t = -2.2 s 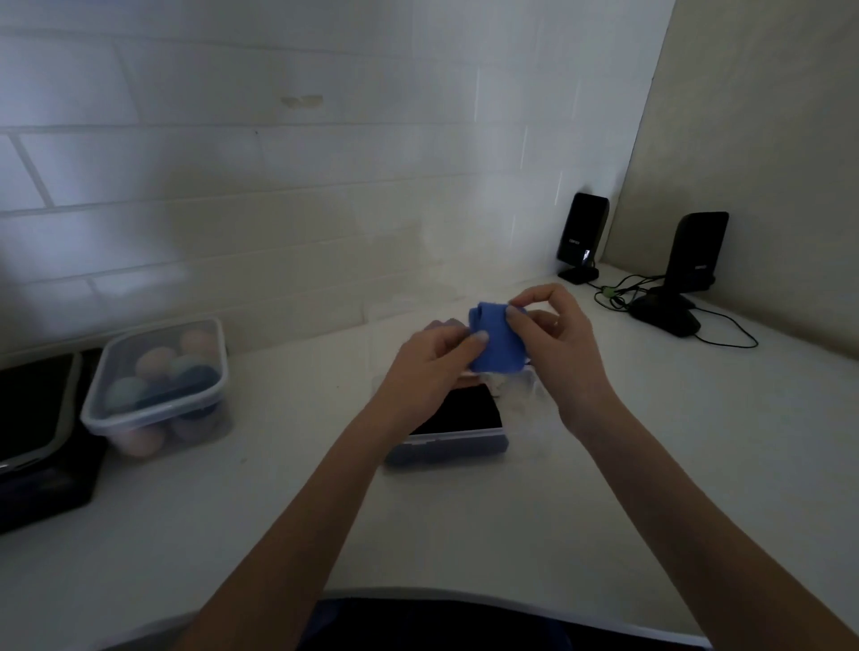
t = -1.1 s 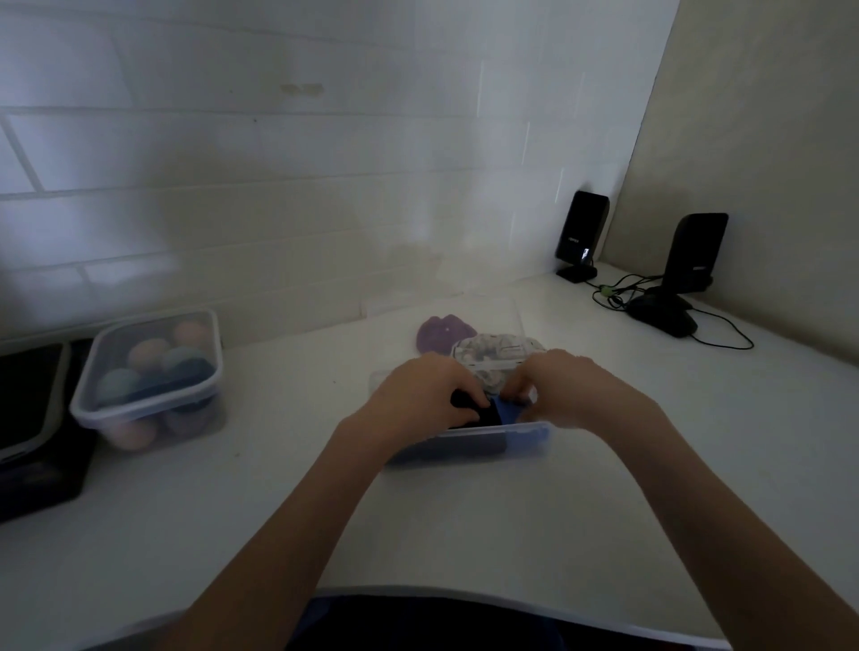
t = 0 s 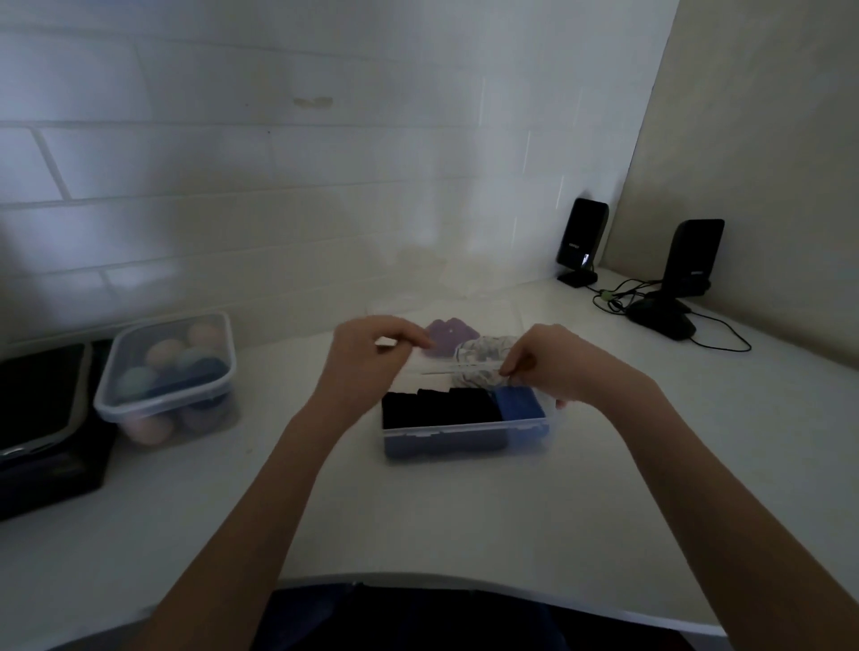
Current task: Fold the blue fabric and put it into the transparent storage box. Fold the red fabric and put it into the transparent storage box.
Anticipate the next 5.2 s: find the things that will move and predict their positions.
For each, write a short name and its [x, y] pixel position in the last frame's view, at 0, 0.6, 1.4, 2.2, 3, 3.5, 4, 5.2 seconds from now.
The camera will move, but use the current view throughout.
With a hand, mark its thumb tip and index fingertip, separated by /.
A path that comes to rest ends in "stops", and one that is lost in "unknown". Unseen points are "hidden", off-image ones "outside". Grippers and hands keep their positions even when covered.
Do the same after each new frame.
red fabric scrunchie: [450, 337] [450, 337] [348, 297] [435, 324] [444, 339] [428, 350] [423, 357] [415, 406]
left hand: [402, 342]/[431, 342] [417, 348]/[420, 324] [316, 270]/[315, 271] [394, 294]/[400, 285] [439, 332]/[438, 311] [420, 344]/[421, 314] [428, 353]/[426, 313] [417, 389]/[419, 386]
right hand: [509, 376]/[500, 376] [544, 340]/[530, 333] [532, 347]/[517, 344] [457, 327]/[474, 332] [436, 327]/[426, 302] [455, 299]/[439, 323] [450, 320]/[447, 326] [413, 422]/[411, 403]

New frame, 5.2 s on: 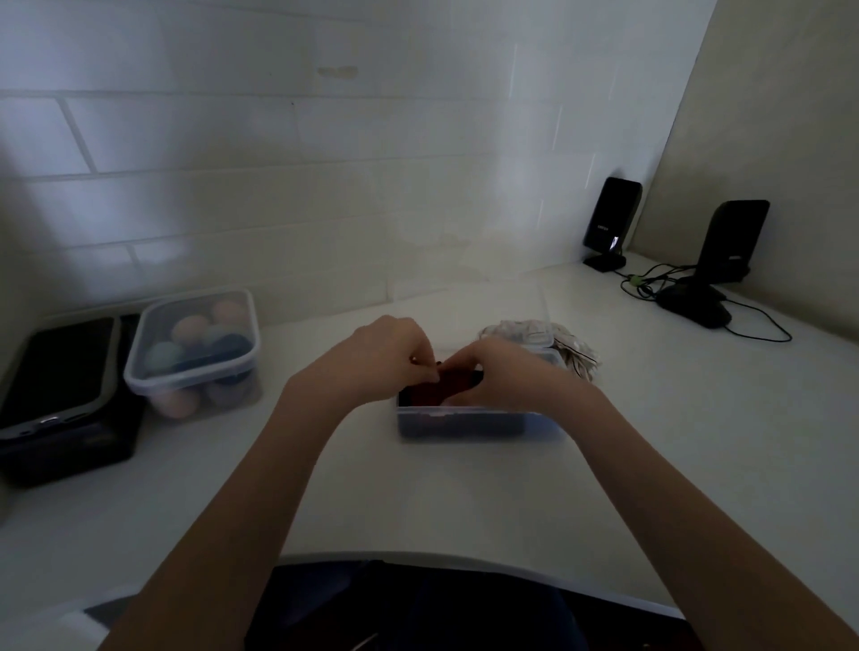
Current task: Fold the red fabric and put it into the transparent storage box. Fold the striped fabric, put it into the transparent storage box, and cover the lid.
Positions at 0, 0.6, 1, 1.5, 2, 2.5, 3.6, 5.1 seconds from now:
white striped fabric: [540, 344] [540, 344] [540, 344] [540, 344] [520, 344] [570, 324] [520, 315] [481, 333]
left hand: [441, 371]/[442, 368] [429, 402]/[414, 372] [422, 408]/[421, 372] [410, 356]/[415, 350] [435, 345]/[417, 362] [482, 351]/[464, 360] [438, 237]/[489, 231] [473, 297]/[476, 296]
right hand: [436, 404]/[433, 385] [438, 428]/[441, 393] [437, 427]/[437, 391] [451, 337]/[458, 330] [550, 354]/[547, 347] [574, 306]/[562, 301] [553, 321]/[575, 370] [534, 360]/[525, 359]

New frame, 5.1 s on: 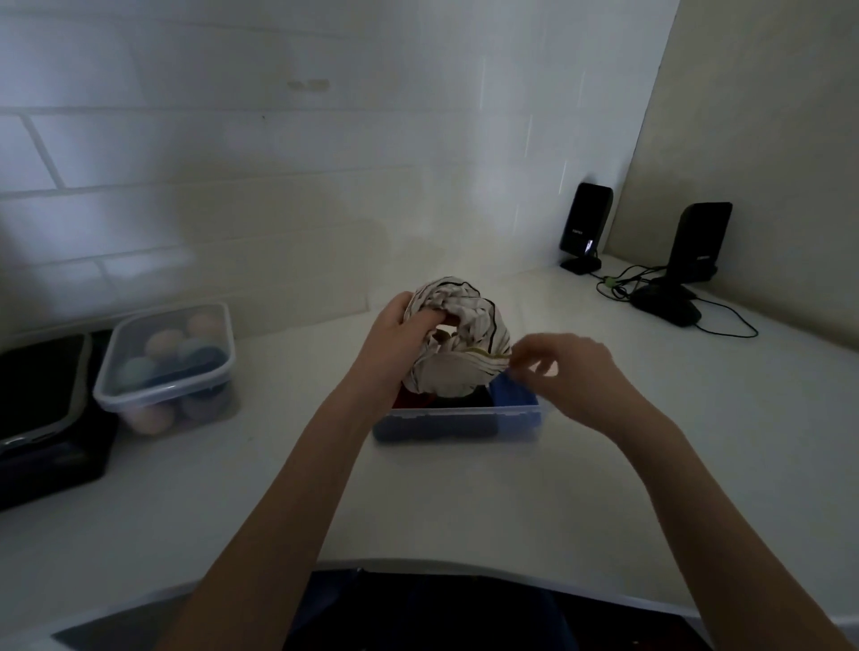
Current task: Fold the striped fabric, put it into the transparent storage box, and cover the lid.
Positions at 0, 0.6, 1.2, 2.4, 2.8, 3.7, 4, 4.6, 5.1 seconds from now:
white striped fabric: [455, 338] [473, 367] [465, 344] [491, 378] [500, 384] [501, 403] [497, 397] [498, 393] [494, 399]
left hand: [446, 303]/[449, 302] [470, 335]/[463, 350] [438, 303]/[451, 304] [473, 391]/[482, 367] [488, 388]/[490, 369] [484, 416]/[475, 367] [484, 397]/[482, 365] [472, 402]/[460, 365] [464, 401]/[457, 366]
right hand: [508, 363]/[500, 363] [488, 393]/[483, 375] [483, 397]/[490, 389] [528, 374]/[518, 365] [524, 385]/[515, 372] [546, 409]/[526, 382] [535, 409]/[522, 391] [499, 388]/[481, 363] [490, 415]/[474, 375]

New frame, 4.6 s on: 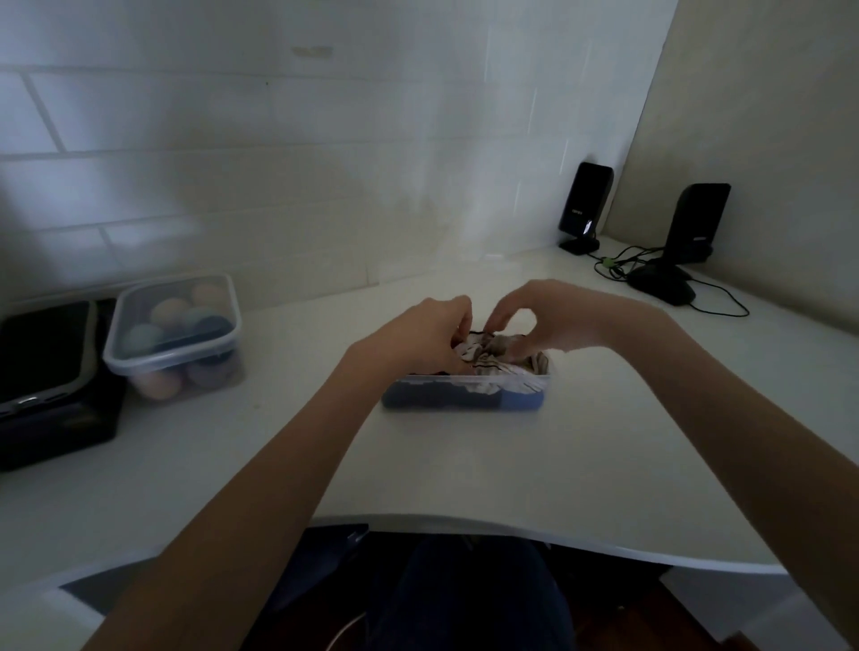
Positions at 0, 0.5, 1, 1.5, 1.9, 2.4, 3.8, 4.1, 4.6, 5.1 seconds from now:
red fabric scrunchie: [412, 361] [412, 361] [412, 361] [412, 361] [412, 361] [412, 361] [394, 344] [353, 338] [267, 304] [255, 279]
white striped fabric: [499, 362] [495, 369] [495, 363] [496, 359] [496, 359] [496, 359] [464, 343] [420, 322] [329, 287] [320, 276]
transparent storage box with hinged lid: [464, 376] [464, 376] [464, 376] [462, 370] [466, 368] [466, 368] [450, 358] [407, 348] [321, 309] [311, 291]
left hand: [474, 371]/[463, 336] [465, 371]/[459, 337] [447, 376]/[461, 329] [364, 290]/[389, 298] [353, 300]/[396, 321] [395, 345]/[398, 310] [423, 379]/[419, 350] [401, 381]/[387, 348] [307, 307]/[295, 284] [327, 310]/[294, 269]
right hand: [501, 357]/[483, 333] [491, 384]/[475, 348] [503, 361]/[483, 343] [537, 296]/[509, 313] [575, 304]/[533, 320] [531, 333]/[527, 328] [500, 379]/[472, 348] [426, 359]/[421, 325] [341, 325]/[334, 292] [332, 311]/[324, 280]

